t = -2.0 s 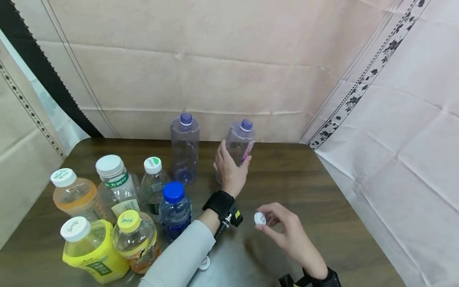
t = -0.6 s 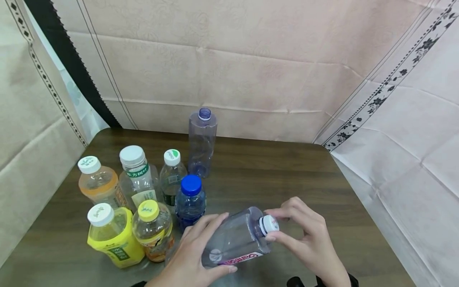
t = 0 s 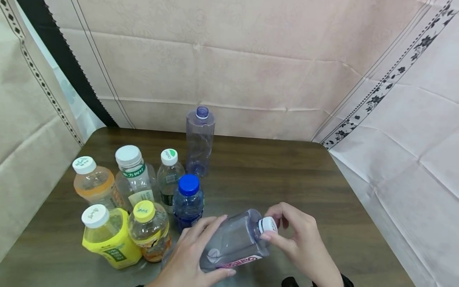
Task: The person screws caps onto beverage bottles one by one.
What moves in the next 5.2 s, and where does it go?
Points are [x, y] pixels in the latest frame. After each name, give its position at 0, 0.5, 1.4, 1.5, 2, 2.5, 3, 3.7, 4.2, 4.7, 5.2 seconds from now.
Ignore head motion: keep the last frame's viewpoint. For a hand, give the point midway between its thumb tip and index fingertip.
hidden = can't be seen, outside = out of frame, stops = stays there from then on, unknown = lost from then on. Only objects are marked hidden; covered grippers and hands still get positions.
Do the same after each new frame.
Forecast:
clear purple bottle with red Ganten label: [229, 242] [226, 242] [231, 242] [230, 242] [231, 244] [232, 241] [234, 233] [218, 175] [208, 171] stops
white bottle cap: [268, 226] [267, 230] [267, 227] [266, 227] [267, 229] [261, 220] [254, 206] [227, 148] [214, 147] stops
left hand: [232, 241] [228, 240] [232, 241] [232, 242] [232, 244] [232, 240] [232, 230] [228, 256] [226, 255] stops
right hand: [261, 229] [265, 229] [263, 230] [262, 232] [260, 229] [263, 229] [249, 228] [228, 170] [230, 157] [215, 133] [216, 136]

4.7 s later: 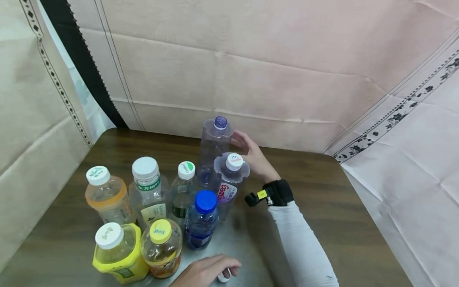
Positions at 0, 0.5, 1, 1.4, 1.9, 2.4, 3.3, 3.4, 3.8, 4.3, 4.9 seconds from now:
clear purple bottle without label: [214, 148] [222, 147] [274, 174] [267, 221] [230, 247] [229, 253] [236, 253] [240, 255] [243, 262] stops
white bottle cap: [224, 275] [224, 275] [224, 275] [224, 275] hidden hidden [293, 228] [298, 231] [286, 244] [290, 248] [287, 248]
left hand: [240, 280] [239, 281] [239, 274] [237, 250] [226, 250] [225, 254] [230, 254] [233, 256] [238, 261] stops
right hand: [230, 143] [231, 146] [280, 169] [277, 217] [252, 232] [221, 265] [285, 227] [289, 228] [282, 244] [285, 246] [285, 247]

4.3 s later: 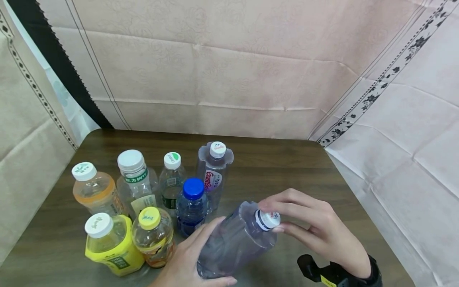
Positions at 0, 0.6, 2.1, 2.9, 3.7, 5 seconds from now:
right hand: [267, 219] [266, 219] [262, 222] [269, 225] [260, 212] [259, 218]

